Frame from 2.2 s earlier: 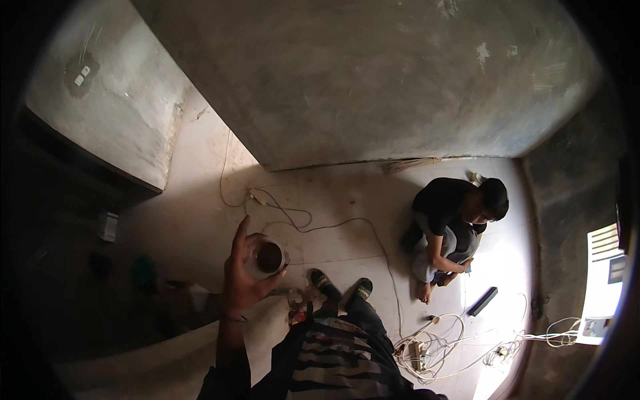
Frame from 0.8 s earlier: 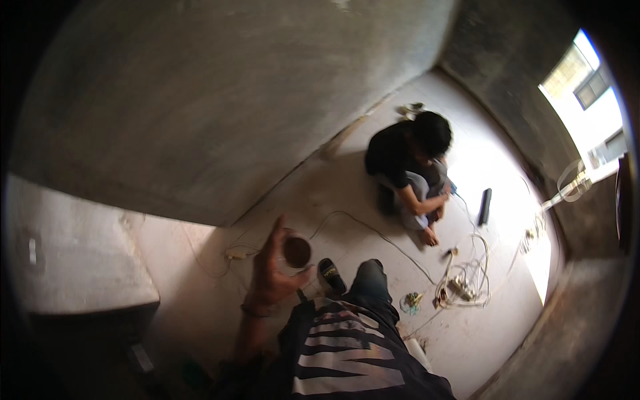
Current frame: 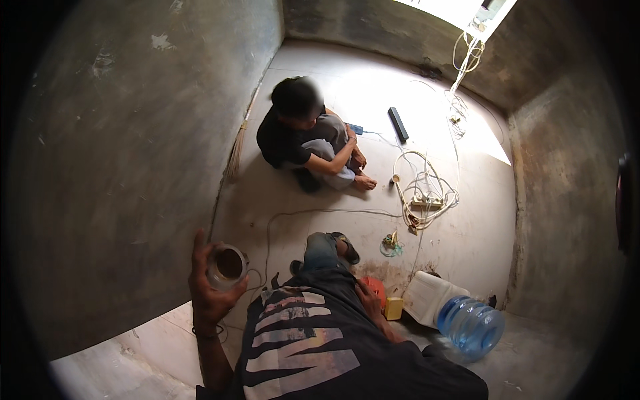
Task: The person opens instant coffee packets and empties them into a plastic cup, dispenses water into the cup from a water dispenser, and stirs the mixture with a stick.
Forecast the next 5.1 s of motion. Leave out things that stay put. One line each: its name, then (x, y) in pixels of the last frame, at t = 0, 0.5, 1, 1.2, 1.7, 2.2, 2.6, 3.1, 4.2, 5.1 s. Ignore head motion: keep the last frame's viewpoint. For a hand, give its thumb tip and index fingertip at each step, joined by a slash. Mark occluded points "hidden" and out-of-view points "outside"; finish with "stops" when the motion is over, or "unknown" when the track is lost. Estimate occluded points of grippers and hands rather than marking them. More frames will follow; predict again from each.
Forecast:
plastic cup of coffee: (227, 266) (238, 260) (249, 260) (254, 256) (261, 243) (273, 239) (276, 244) (271, 267) (268, 291) (289, 248)
crumpled blue-and-white cigarette pack: hidden hidden (373, 286) (393, 262) (390, 157) (385, 155) (361, 161) hidden hidden (369, 122)
left hand: (244, 280)/(202, 231) (254, 275)/(223, 227) (265, 274)/(229, 224) (270, 271)/(233, 217) (282, 256)/(235, 210) (293, 249)/(246, 211) (297, 251)/(245, 217) (294, 262)/(231, 252) (291, 285)/(230, 282) (309, 255)/(251, 227)
right hand: (354, 293)/(351, 284) (353, 295)/(352, 287) (367, 290)/(369, 287) (390, 261)/(392, 258) (375, 187)/(384, 180) (370, 185)/(366, 173) (356, 166)/(353, 159) (340, 159)/(335, 153) (361, 244)/(362, 257) (394, 257)/(388, 271)

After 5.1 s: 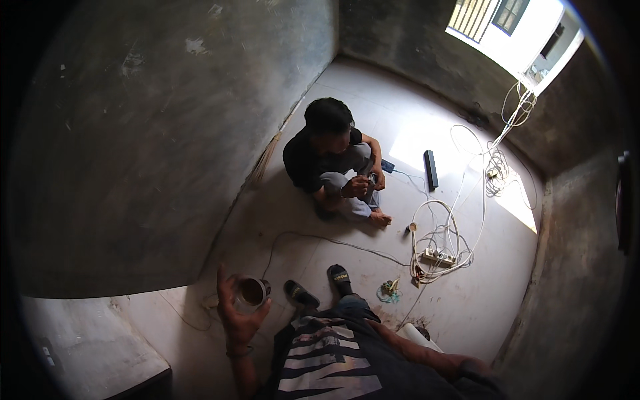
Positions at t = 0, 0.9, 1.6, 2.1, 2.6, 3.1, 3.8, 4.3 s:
crumpled blue-and-white cigarette pack: (371, 180) (371, 180) (371, 180) (371, 180) (371, 180) (371, 180) (375, 216) (375, 217)
left hand: (268, 303)/(221, 265) (272, 301)/(226, 264) (270, 304)/(224, 268) (273, 310)/(225, 277) stops
right hand: (366, 319)/(356, 329) (365, 322)/(355, 330) (381, 237)/(389, 229) (378, 230)/(382, 228) (373, 229)/(376, 225) (369, 243)/(372, 240) (371, 222)/(380, 219) (373, 219)/(376, 221)

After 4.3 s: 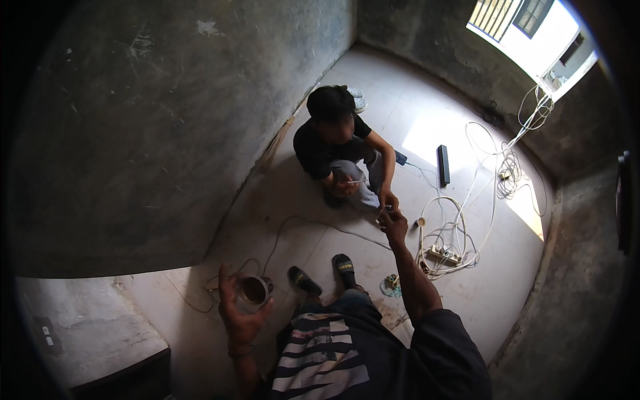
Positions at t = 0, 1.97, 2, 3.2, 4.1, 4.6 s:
plastic cup of coffee: (252, 292) (268, 301) (267, 301) (278, 309) (315, 308) (316, 307)
crumpled blue-and-white cigarette pack: (385, 212) (360, 306) (359, 305) (351, 283) (263, 354) (278, 315)
left hand: (270, 301)/(223, 265) (288, 307)/(240, 277) (288, 307)/(240, 277) (299, 314)/(255, 283) (336, 321)/(302, 279) (335, 319)/(306, 285)
right hand: (383, 211)/(386, 213) (379, 307)/(383, 305) (380, 306)/(382, 304) (386, 278)/(382, 278) (340, 297)/(317, 291) (338, 275)/(320, 266)

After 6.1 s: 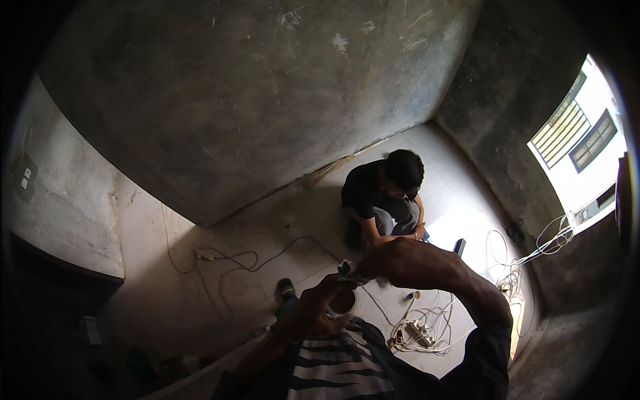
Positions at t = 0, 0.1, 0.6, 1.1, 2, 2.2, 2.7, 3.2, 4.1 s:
plastic cup of coffee: (341, 302) (342, 303) (344, 302) (343, 303) (348, 288) (348, 285) (335, 277) (325, 267) (317, 269)
crumpled blue-and-white cigarette pack: (349, 273) (349, 273) (349, 273) (359, 276) (367, 257) (366, 254) (342, 243) (328, 232) (319, 234)
white cigarette: hidden hidden hidden hidden (381, 245) (393, 227) (393, 265) hidden hidden
left hand: (351, 317)/(353, 282) (353, 319)/(353, 283) (353, 317)/(356, 284) (354, 321)/(357, 286) (359, 304)/(367, 268) (360, 300)/(366, 265) (344, 293)/(344, 259) (337, 279)/(332, 248) (330, 282)/(325, 248)
right hand: (377, 274)/(357, 267) (376, 272)/(358, 264) (380, 272)/(363, 265) (380, 277)/(370, 274) (394, 243)/(387, 231) (404, 222)/(399, 209) (413, 259)/(417, 252) (378, 337)/(371, 332) (404, 339)/(415, 313)

